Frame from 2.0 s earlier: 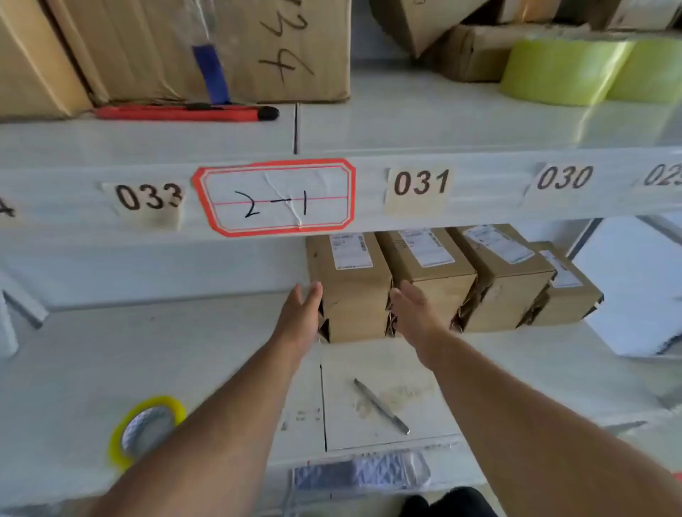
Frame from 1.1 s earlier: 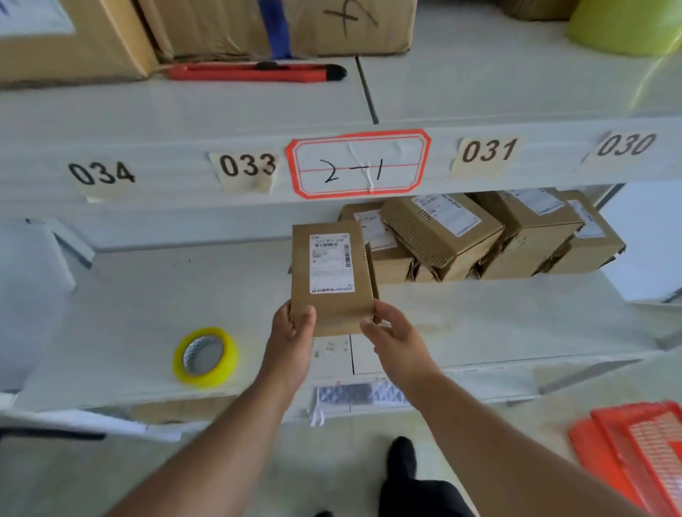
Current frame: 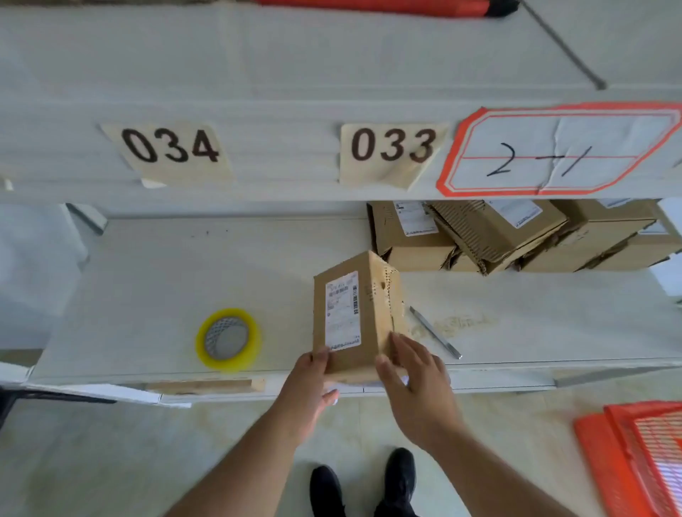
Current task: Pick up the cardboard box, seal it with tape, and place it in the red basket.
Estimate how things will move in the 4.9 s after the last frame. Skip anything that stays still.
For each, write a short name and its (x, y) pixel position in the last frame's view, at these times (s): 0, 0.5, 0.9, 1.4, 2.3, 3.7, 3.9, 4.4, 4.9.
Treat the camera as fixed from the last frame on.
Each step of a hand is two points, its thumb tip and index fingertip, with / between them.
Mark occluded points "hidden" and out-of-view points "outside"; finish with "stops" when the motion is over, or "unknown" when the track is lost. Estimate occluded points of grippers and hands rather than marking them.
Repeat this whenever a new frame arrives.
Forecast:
small cardboard box with a hole: (357, 317) (330, 316) (342, 318) (336, 330) stops
yellow tape roll: (228, 339) (228, 339) (228, 339) (228, 339) (238, 322) (332, 362) (330, 393) (350, 397) (413, 335)
left hand: (327, 347)/(332, 355) (315, 339)/(312, 336) (313, 345)/(326, 343) (328, 360)/(320, 343) (251, 331)/(248, 333) (322, 326)/(317, 301) (312, 361)/(308, 346) (306, 370)/(302, 382) (279, 317)/(281, 321)
right hand: (380, 355)/(385, 334) (340, 354)/(350, 326) (347, 363)/(368, 326) (347, 363)/(357, 340) (383, 335)/(387, 316) (333, 387)/(345, 382) (338, 427)/(347, 408) (361, 428)/(348, 401) (348, 321)/(408, 322)

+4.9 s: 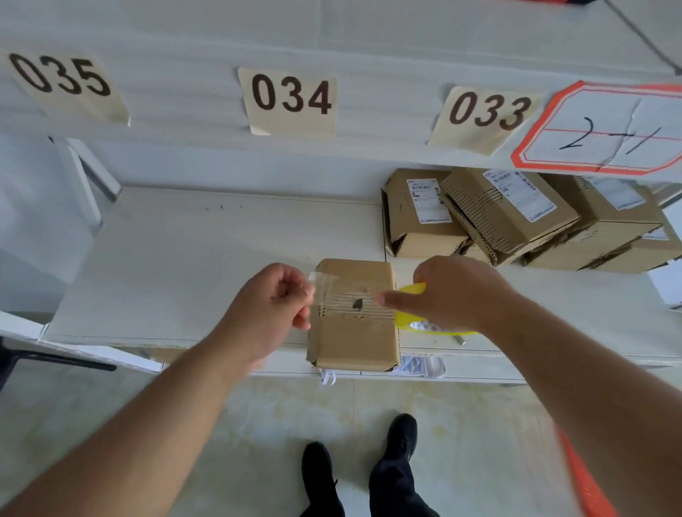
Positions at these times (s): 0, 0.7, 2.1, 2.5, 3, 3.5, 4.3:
yellow tape roll: (435, 312) (437, 300) (438, 309) (435, 311) (430, 315) (432, 318) (404, 301)
left hand: (305, 288)/(306, 292) (303, 297)/(307, 306) (304, 296)/(311, 307) (306, 297)/(311, 311) (313, 303)/(313, 315) (358, 327)/(329, 298) (320, 318)/(330, 320)
right hand: (376, 294)/(427, 301) (388, 287)/(420, 289) (389, 291)/(432, 305) (388, 293)/(434, 310) (386, 299)/(430, 314) (388, 297)/(425, 314) (365, 294)/(380, 299)

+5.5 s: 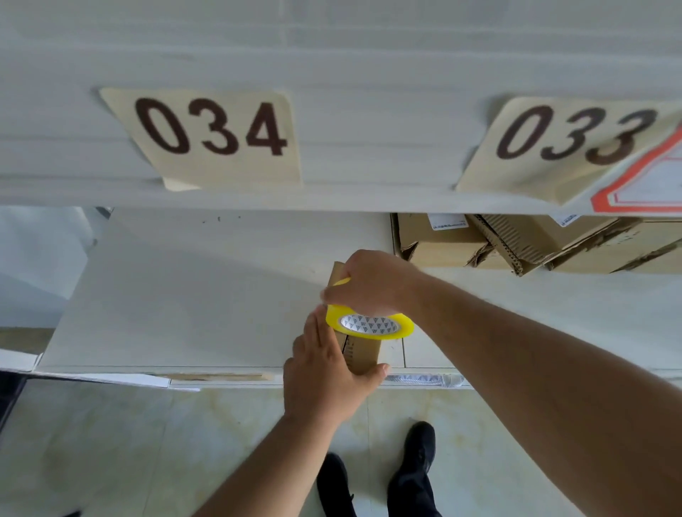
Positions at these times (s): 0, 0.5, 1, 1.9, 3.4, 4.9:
small cardboard box with a hole: (354, 325) (358, 319) (358, 320) (358, 324) (383, 337) (334, 341)
yellow tape roll: (369, 313) (439, 331) (438, 346) (430, 347) (453, 330) (329, 298)
left hand: (388, 363)/(321, 304) (383, 358)/(317, 305) (383, 358)/(319, 303) (385, 338)/(347, 289) (382, 354)/(338, 339) (318, 332)/(303, 317)
right hand: (326, 293)/(354, 298) (387, 299)/(417, 304) (392, 312)/(417, 310) (386, 319)/(412, 321) (398, 314)/(423, 308) (284, 274)/(319, 282)

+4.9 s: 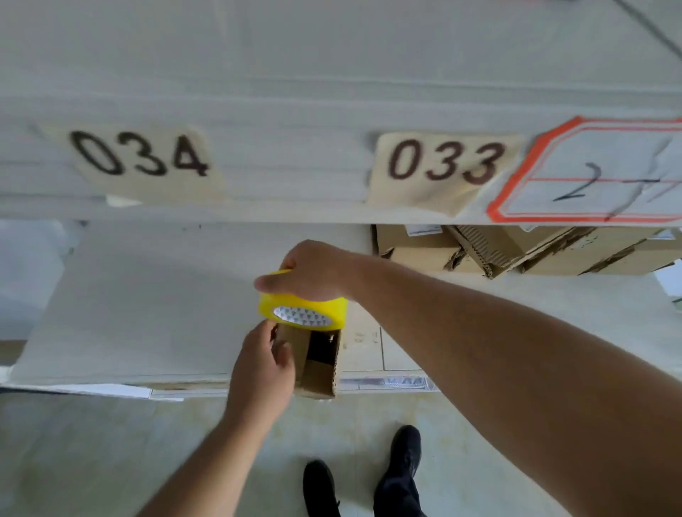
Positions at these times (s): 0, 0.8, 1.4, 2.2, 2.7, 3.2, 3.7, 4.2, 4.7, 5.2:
small cardboard box with a hole: (309, 346) (303, 347) (313, 327) (330, 319) (339, 322) (328, 334) (318, 331) (346, 319) (401, 331) (404, 343)
yellow tape roll: (303, 304) (297, 310) (348, 302) (408, 332) (399, 333) (361, 321) (335, 314) (343, 317) (354, 321) (355, 327)
slim silver knife: (441, 341) (441, 341) (441, 341) (441, 341) (441, 341) (441, 341) (441, 341) (441, 341) (441, 341) (457, 314)
left hand: (293, 337)/(280, 323) (312, 348)/(273, 328) (353, 344)/(278, 315) (355, 350)/(282, 314) (361, 333)/(312, 290) (318, 323)/(313, 302) (291, 322)/(271, 324) (313, 294)/(298, 279) (386, 278)/(364, 304) (378, 289)/(368, 310)
right hand: (257, 281)/(293, 288) (249, 294)/(278, 298) (296, 282)/(330, 281) (359, 316)/(384, 309) (358, 314)/(375, 316) (337, 301)/(369, 321) (323, 293)/(330, 306) (359, 290)/(344, 332) (410, 319)/(408, 332) (453, 334)/(453, 334)

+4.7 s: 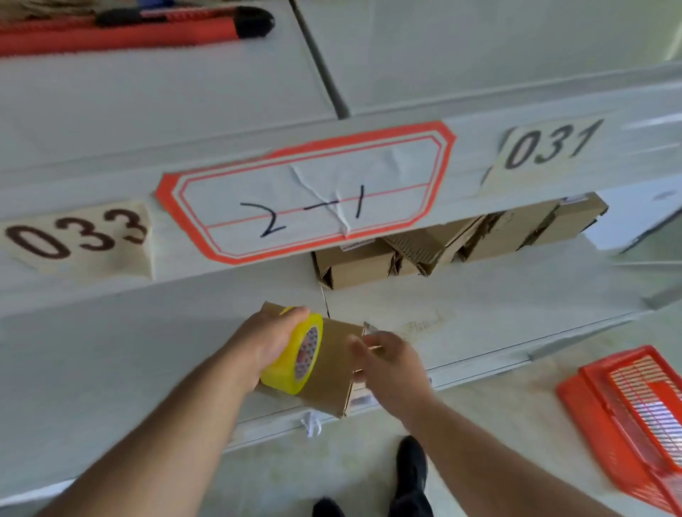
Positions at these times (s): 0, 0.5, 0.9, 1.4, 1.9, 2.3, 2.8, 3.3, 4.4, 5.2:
small cardboard box with a hole: (317, 357) (323, 369) (323, 369) (323, 369) (323, 369) (323, 369) (323, 369) (323, 369) (292, 371) (294, 357)
yellow tape roll: (293, 352) (295, 358) (297, 358) (285, 375) (284, 375) (280, 378) (279, 377) (280, 382) (236, 444) (242, 430)
slim silver knife: (370, 329) (396, 319) (367, 338) (364, 339) (361, 340) (344, 347) (340, 353) (323, 325) (365, 356) (419, 341)
left hand: (313, 302)/(304, 331) (311, 314)/(307, 337) (322, 318)/(314, 339) (319, 337)/(309, 329) (318, 338)/(313, 364) (310, 337)/(309, 353) (310, 341)/(312, 352) (311, 342)/(313, 353) (245, 390)/(238, 387) (228, 397)/(215, 378)
right hand: (344, 337)/(352, 349) (405, 338)/(406, 338) (350, 346)/(364, 363) (350, 344)/(361, 362) (345, 345)/(362, 365) (361, 346)/(358, 354) (362, 357)/(361, 359) (308, 332)/(329, 338) (338, 350)/(359, 368) (326, 359)/(357, 363)

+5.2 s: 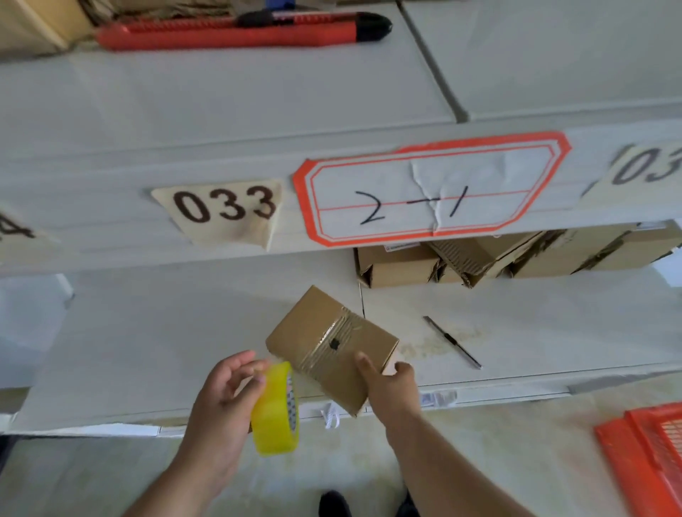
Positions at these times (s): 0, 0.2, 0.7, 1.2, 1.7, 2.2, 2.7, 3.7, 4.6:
small cardboard box with a hole: (332, 348) (328, 346) (376, 347) (352, 369) stops
yellow tape roll: (275, 407) (270, 409) (266, 405) (285, 378) (267, 434) (260, 460) (283, 460) (271, 466) (260, 458)
left hand: (266, 374)/(256, 354) (256, 376)/(248, 357) (254, 355)/(245, 345) (272, 342)/(260, 314) (237, 351)/(229, 309) (248, 411)/(258, 335) (255, 364)/(249, 374) (259, 364)/(261, 328) (222, 326)/(221, 325)
right hand: (359, 354)/(388, 364) (333, 373)/(372, 308) (400, 390)/(394, 318) (275, 389)/(295, 342) (253, 407)/(247, 367) (237, 420)/(236, 380) (261, 427)/(263, 371) (252, 430)/(246, 393) (257, 432)/(249, 381)

